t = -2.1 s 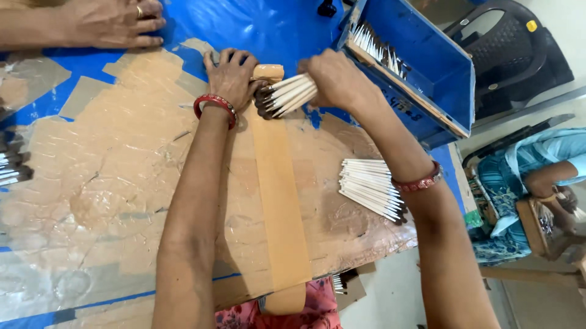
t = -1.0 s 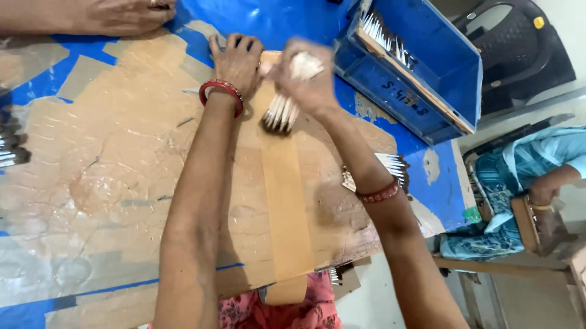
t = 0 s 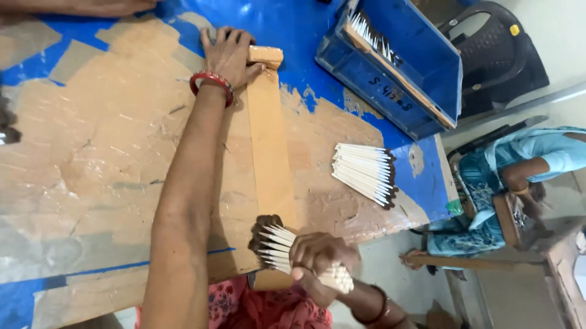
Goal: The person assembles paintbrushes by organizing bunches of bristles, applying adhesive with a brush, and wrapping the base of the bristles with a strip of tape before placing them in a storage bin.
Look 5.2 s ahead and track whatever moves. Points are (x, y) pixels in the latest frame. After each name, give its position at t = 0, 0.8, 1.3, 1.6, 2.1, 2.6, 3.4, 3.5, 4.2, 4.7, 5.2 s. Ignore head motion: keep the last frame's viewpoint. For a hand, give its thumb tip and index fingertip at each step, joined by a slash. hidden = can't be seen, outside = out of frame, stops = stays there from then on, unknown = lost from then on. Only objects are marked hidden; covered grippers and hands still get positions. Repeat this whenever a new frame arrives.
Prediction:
bunch of wooden paintbrushes: (298, 254) (295, 58) (287, 101) (309, 203) (319, 263) (309, 154) (286, 92) (290, 118) (312, 249) (288, 103) (283, 53)
left hand: (263, 67)/(252, 39) (259, 62)/(250, 38) (260, 56)/(249, 32) (258, 57)/(247, 36) (260, 61)/(248, 41) (262, 60)/(252, 38) (256, 62)/(249, 42) (257, 63)/(249, 42) (255, 58)/(245, 38) (259, 54)/(249, 35) (247, 54)/(246, 37)
right hand: (296, 261)/(319, 270) (277, 41)/(290, 50) (292, 89)/(299, 84) (331, 197)/(332, 202) (324, 263)/(328, 260) (310, 126)/(321, 124) (284, 72)/(294, 76) (288, 107)/(298, 111) (325, 257)/(334, 250) (288, 79)/(301, 81) (267, 27)/(281, 29)

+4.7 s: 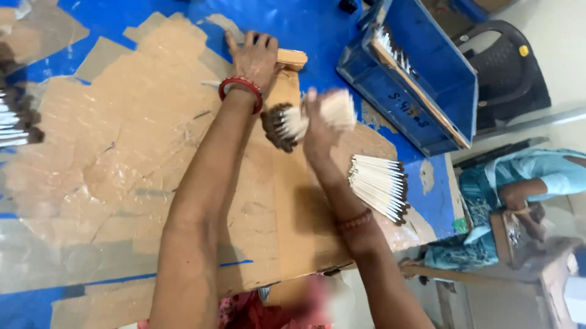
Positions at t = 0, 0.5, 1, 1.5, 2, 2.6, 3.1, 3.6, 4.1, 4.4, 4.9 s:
bunch of wooden paintbrushes: (309, 119) (308, 69) (313, 223) (329, 269) (315, 149) (319, 90) (351, 117) stops
rolled wad of brown tape: (290, 58) (280, 61) (289, 58) (293, 65) (292, 59) (287, 63) (288, 62) (288, 61) (277, 55) (296, 52) (312, 199)
left hand: (280, 65)/(271, 46) (267, 63)/(267, 47) (276, 65)/(268, 44) (282, 67)/(274, 46) (278, 65)/(273, 43) (279, 69)/(272, 48) (278, 67)/(272, 51) (279, 67)/(276, 49) (276, 63)/(267, 42) (296, 69)/(283, 46) (300, 219)/(307, 188)
right hand: (311, 96)/(323, 98) (294, 43)/(308, 46) (335, 209)/(344, 205) (340, 271)/(354, 266) (318, 134)/(334, 131) (306, 64)/(319, 63) (312, 118)/(328, 90) (310, 125)/(318, 112) (308, 138)/(316, 125) (302, 139)/(307, 131) (301, 122)/(307, 116)

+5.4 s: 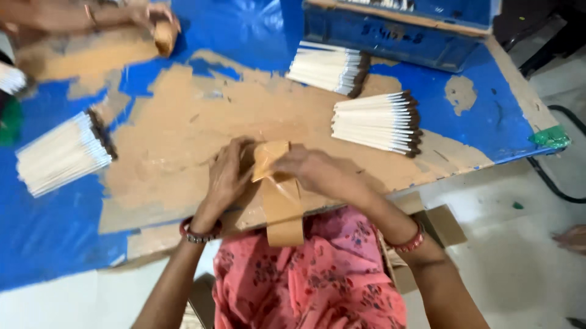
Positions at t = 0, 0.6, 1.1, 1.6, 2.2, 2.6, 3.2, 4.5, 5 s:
bunch of wooden paintbrushes: (376, 123) (376, 123) (376, 123) (376, 123) (376, 123) (376, 123) (376, 123) (378, 132) (399, 159)
rolled wad of brown tape: (270, 159) (277, 179) (278, 187) (284, 211) (277, 221) (274, 135) (255, 63) (262, 55) (263, 55)
roll of brown packing tape: (285, 231) (285, 231) (285, 231) (285, 249) (288, 257) (287, 249) (286, 268) (285, 252) (285, 252)
left hand: (260, 168)/(251, 138) (258, 196)/(265, 181) (280, 198)/(277, 169) (284, 237)/(289, 220) (276, 237)/(272, 209) (269, 146)/(264, 126) (255, 70)/(244, 54) (261, 63)/(247, 42) (262, 62)/(248, 42)
right hand: (294, 170)/(276, 162) (316, 221)/(306, 215) (302, 250)/(297, 230) (288, 265)/(284, 248) (292, 267)/(288, 250) (290, 285)/(286, 262) (307, 282)/(300, 267) (369, 156)/(362, 100) (383, 174)/(376, 155)

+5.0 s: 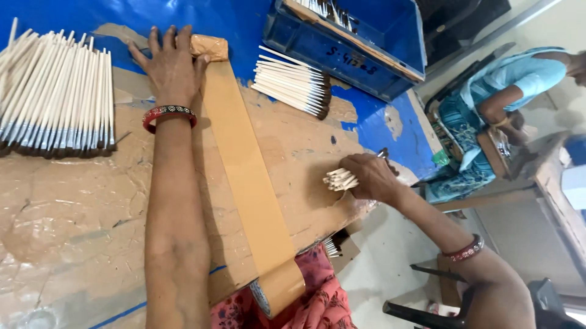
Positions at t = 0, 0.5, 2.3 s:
bunch of wooden paintbrushes: (359, 174) (382, 123) (252, 48)
left hand: (206, 56)/(188, 26) (207, 57)/(189, 28) (196, 57)/(173, 34)
right hand: (352, 188)/(345, 171) (358, 133)/(357, 131) (228, 59)/(233, 49)

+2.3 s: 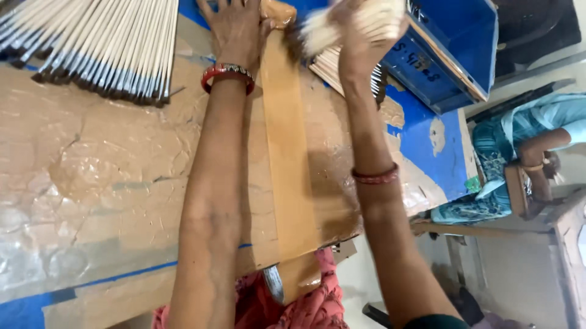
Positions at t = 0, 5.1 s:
right hand: (305, 30)/(313, 20) (317, 225)/(319, 225)

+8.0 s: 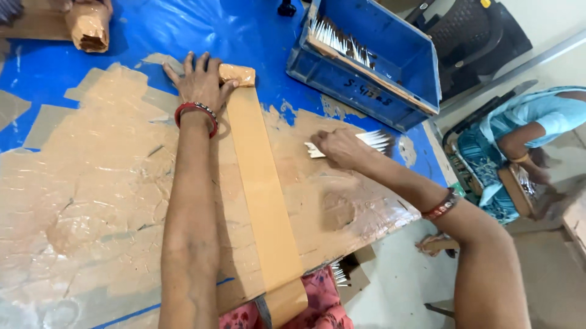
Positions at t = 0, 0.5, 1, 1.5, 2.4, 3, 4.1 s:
bunch of wooden paintbrushes: (353, 144) (343, 133) (254, 67) (259, 105) (335, 244) (269, 130) (354, 279)
right hand: (325, 151)/(321, 140) (309, 164)/(313, 161) (234, 28)/(250, 39) (240, 90)/(255, 100) (330, 256)/(350, 268) (241, 106)/(255, 105) (346, 311)/(363, 311)

